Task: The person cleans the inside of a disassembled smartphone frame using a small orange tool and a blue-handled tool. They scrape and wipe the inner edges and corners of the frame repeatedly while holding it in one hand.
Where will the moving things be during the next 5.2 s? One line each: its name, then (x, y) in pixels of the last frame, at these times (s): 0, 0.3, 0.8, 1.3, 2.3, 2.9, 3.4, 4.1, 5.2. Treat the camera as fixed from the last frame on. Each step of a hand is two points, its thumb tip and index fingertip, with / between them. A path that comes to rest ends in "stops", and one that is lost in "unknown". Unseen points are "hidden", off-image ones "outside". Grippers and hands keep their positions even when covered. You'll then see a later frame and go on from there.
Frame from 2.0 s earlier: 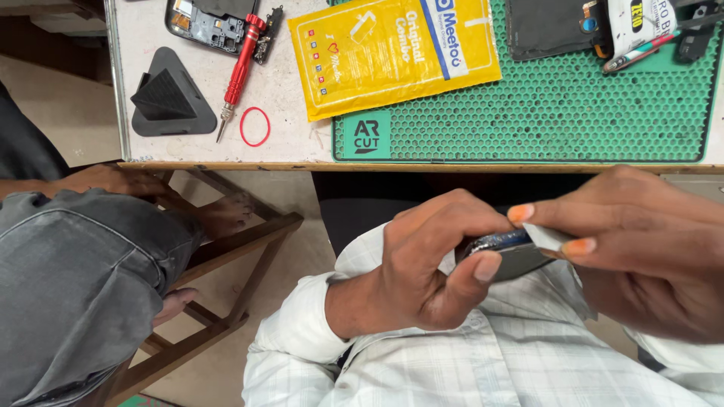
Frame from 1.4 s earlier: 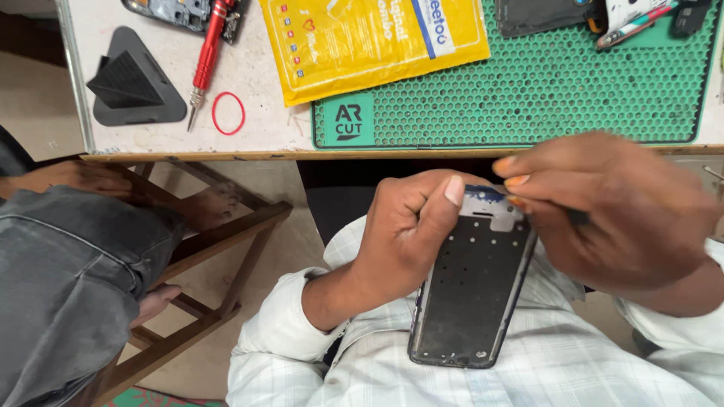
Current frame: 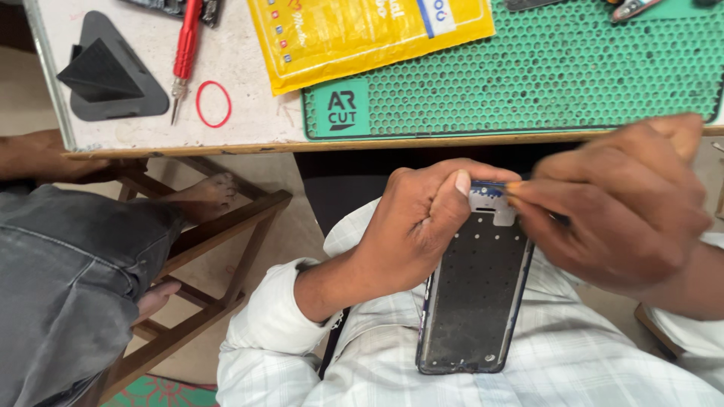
blue-edged smartphone frame: (475, 279) (479, 280) (475, 278) (488, 276) (506, 281) (500, 284) (500, 285) (490, 279) (492, 288)
left hand: (468, 175)/(508, 178) (471, 171)/(516, 173) (468, 166)/(512, 171) (470, 164)/(523, 168) (488, 162)/(541, 173) (482, 169)/(539, 176) (479, 171)/(534, 182) (476, 174)/(521, 175) (458, 176)/(516, 192)
right hand: (523, 193)/(538, 189) (514, 182)/(526, 173) (532, 198)/(539, 182) (553, 219)/(549, 200) (601, 216)/(569, 203) (557, 192)/(567, 185) (568, 208)/(586, 201) (538, 176)/(560, 170) (503, 204)/(527, 192)

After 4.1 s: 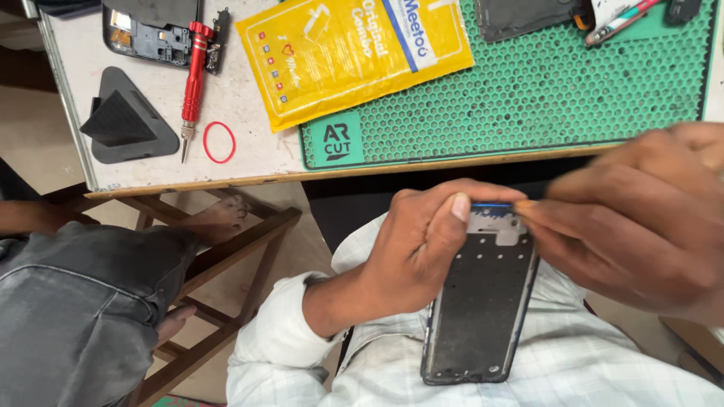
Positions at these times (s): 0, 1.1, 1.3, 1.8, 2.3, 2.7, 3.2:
blue-edged smartphone frame: (480, 294) (485, 302) (478, 287) (462, 272) (478, 291) (443, 279) (433, 280)
left hand: (461, 202)/(503, 200) (449, 202)/(503, 213) (436, 198)/(470, 182) (422, 192)/(498, 211) (440, 211)/(506, 205) (363, 203)/(420, 181) (347, 194)/(408, 184)
right hand: (511, 205)/(526, 201) (485, 229)/(501, 220) (477, 244)/(480, 233) (445, 312)/(453, 313) (472, 340)/(472, 343) (531, 112)/(542, 97) unknown

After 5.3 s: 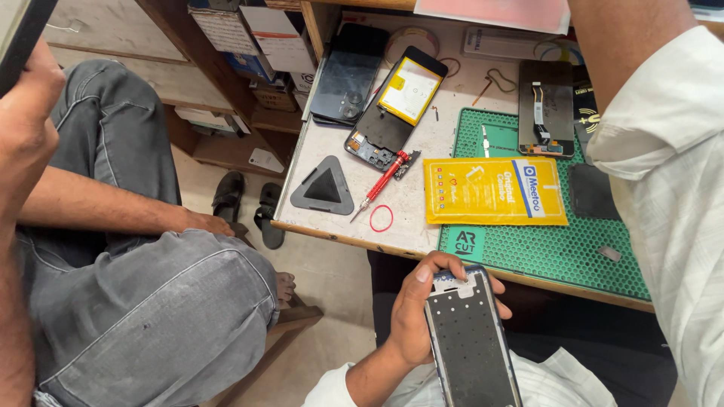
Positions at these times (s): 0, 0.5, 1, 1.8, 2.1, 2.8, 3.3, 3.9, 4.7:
blue-edged smartphone frame: (472, 350) (465, 344) (473, 339) (670, 406) (657, 386) (639, 397) (630, 396) outside outside
small metal scraper blade: (610, 253) (610, 253) (610, 253) (610, 253) (619, 258) (644, 305) (647, 314) hidden hidden
left hand: (422, 266)/(457, 280) (415, 261)/(451, 276) (415, 260)/(453, 270) (620, 284)/(681, 286) (588, 282)/(633, 256) (576, 287)/(644, 302) (573, 284)/(645, 311) (600, 301)/(652, 331) (586, 303)/(667, 339)

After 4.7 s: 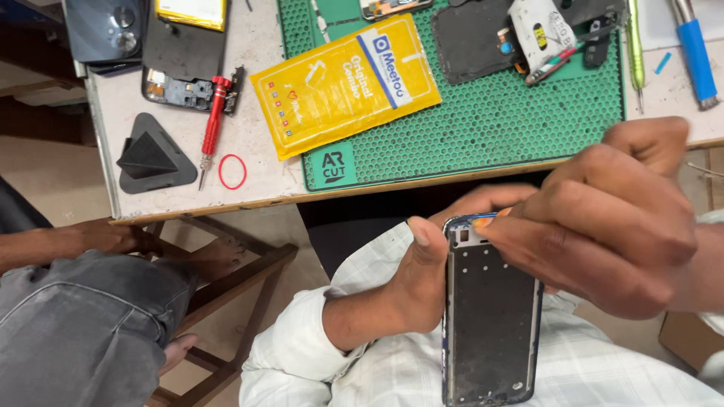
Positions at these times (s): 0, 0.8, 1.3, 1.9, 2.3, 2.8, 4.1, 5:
blue-edged smartphone frame: (491, 312) (483, 322) (494, 314) (408, 204) (464, 236) (443, 220) (462, 223) (452, 216)
left hand: (414, 221)/(537, 209) (405, 246)/(531, 237) (432, 241)/(526, 243) (365, 306)/(325, 216) (475, 292)/(480, 257) (427, 191)/(435, 184) (437, 182)/(449, 175) (435, 184)/(442, 170)
right hand: (508, 248)/(519, 223) (486, 280)/(488, 265) (515, 315)/(516, 288) (529, 132)/(518, 125) (482, 136)/(480, 130) (513, 119)/(496, 115) (472, 142)/(470, 133) (472, 147)/(468, 137)

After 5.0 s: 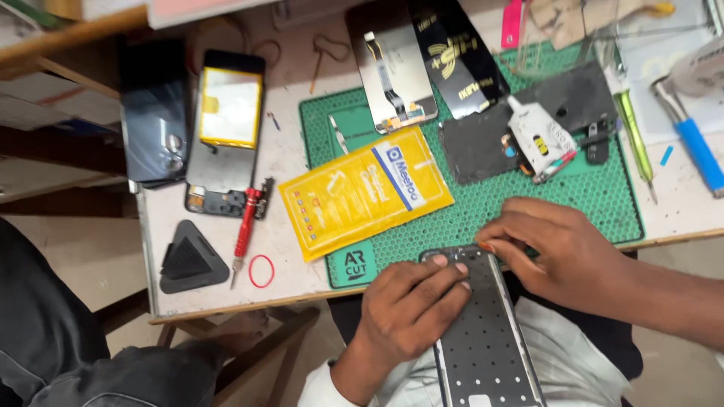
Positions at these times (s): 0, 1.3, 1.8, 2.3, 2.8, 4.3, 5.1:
blue-edged smartphone frame: (480, 333) (477, 327) (484, 337) (475, 330) (458, 295) (476, 275) (487, 272)
left hand: (459, 295)/(465, 284) (451, 295)/(455, 283) (452, 292)/(455, 283) (443, 296)/(438, 281) (421, 301)/(426, 288) (440, 282)/(448, 244) (445, 280)/(455, 231)

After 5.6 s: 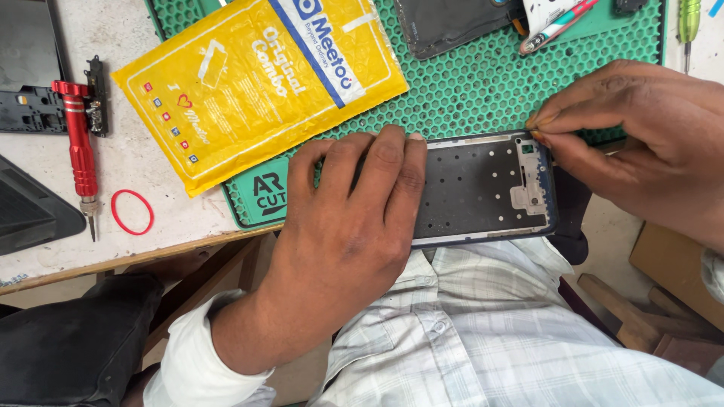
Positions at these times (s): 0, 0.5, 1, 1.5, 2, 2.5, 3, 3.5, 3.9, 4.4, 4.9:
blue-edged smartphone frame: (450, 191) (451, 192) (447, 192) (447, 191) (446, 190) (449, 197) (446, 197) (441, 195) (437, 214) (431, 218) (428, 219)
left hand: (394, 201)/(409, 139) (396, 201)/(408, 139) (398, 199)/(409, 131) (391, 199)/(406, 135) (391, 198)/(409, 134) (394, 214)/(409, 144) (394, 211)/(411, 143) (395, 219)/(401, 209) (384, 220)/(399, 208) (374, 222)/(397, 210) (370, 225)/(395, 211)
right hand: (550, 144)/(549, 126) (509, 142)/(533, 136) (479, 148)/(503, 136) (509, 163)/(505, 136) (535, 176)/(505, 145) (540, 162)/(523, 145) (499, 170)/(489, 151) (499, 172)/(462, 144) (422, 176)/(393, 155) (399, 184)/(351, 157) (350, 161)/(336, 147)

